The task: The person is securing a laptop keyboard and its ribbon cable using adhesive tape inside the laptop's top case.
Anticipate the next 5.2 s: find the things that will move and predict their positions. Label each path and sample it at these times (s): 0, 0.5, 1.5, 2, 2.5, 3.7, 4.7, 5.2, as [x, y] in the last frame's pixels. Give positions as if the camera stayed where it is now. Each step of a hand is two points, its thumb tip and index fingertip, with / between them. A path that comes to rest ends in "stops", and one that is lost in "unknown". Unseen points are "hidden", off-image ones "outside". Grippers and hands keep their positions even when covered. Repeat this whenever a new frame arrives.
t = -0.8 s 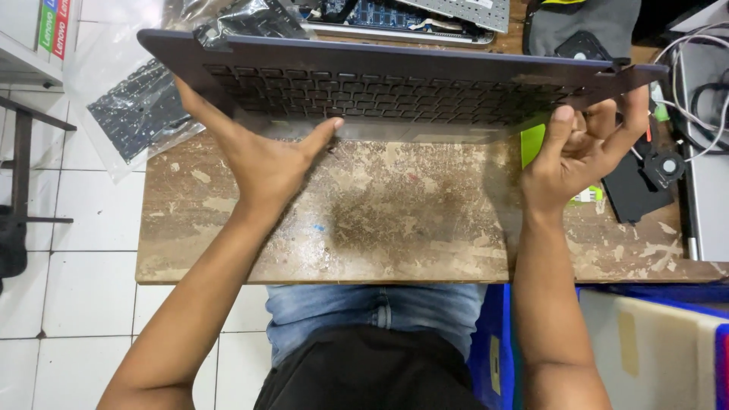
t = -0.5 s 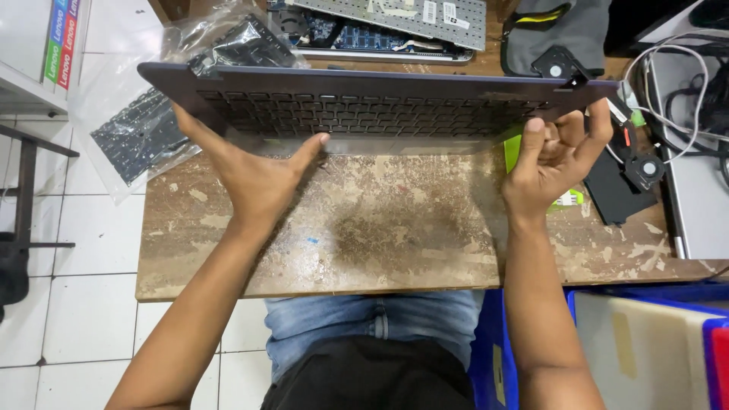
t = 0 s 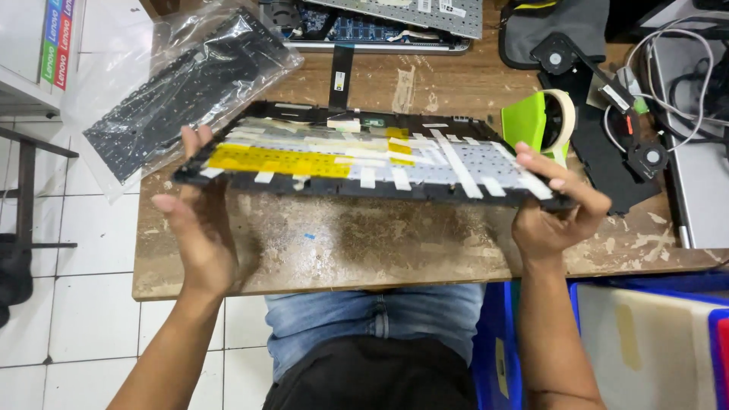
short strip of masking tape: hidden hidden hidden hidden hidden [570, 166] [552, 204] [492, 219]
left hand: [158, 202]/[190, 131] [252, 212]/[230, 184] [361, 208]/[349, 152] [372, 189]/[368, 146] [376, 188]/[360, 143] [545, 204]/[555, 175] [524, 208]/[545, 174] [374, 184]/[368, 182]
right hand: [524, 171]/[561, 187] [480, 227]/[465, 220] [401, 197]/[402, 157] [384, 180]/[379, 142] [392, 187]/[401, 149] [573, 173]/[560, 177] [558, 200]/[551, 211] [484, 220]/[489, 225]

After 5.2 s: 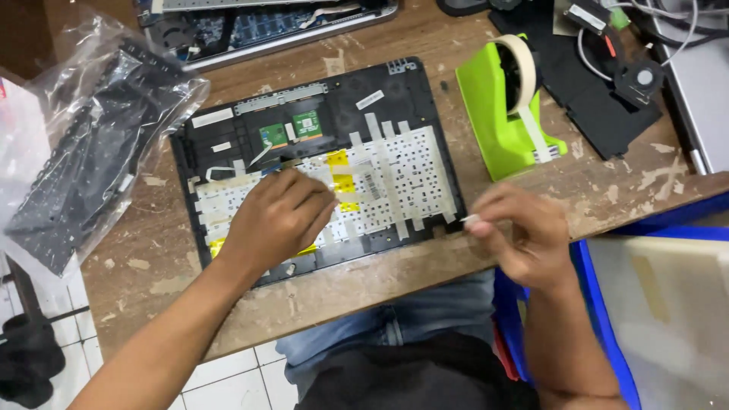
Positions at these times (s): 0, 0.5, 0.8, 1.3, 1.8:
short strip of masking tape: [470, 220] [306, 166] [309, 167] [307, 162] [310, 148]
left hand: [334, 204]/[328, 202] [313, 191]/[302, 173] [309, 183]/[305, 170] [293, 174]/[286, 173] [292, 169]/[283, 153]
right hand: [462, 224]/[469, 227] [310, 164]/[315, 170] [323, 177]/[318, 183] [347, 155]/[331, 120] [331, 138]/[329, 140]

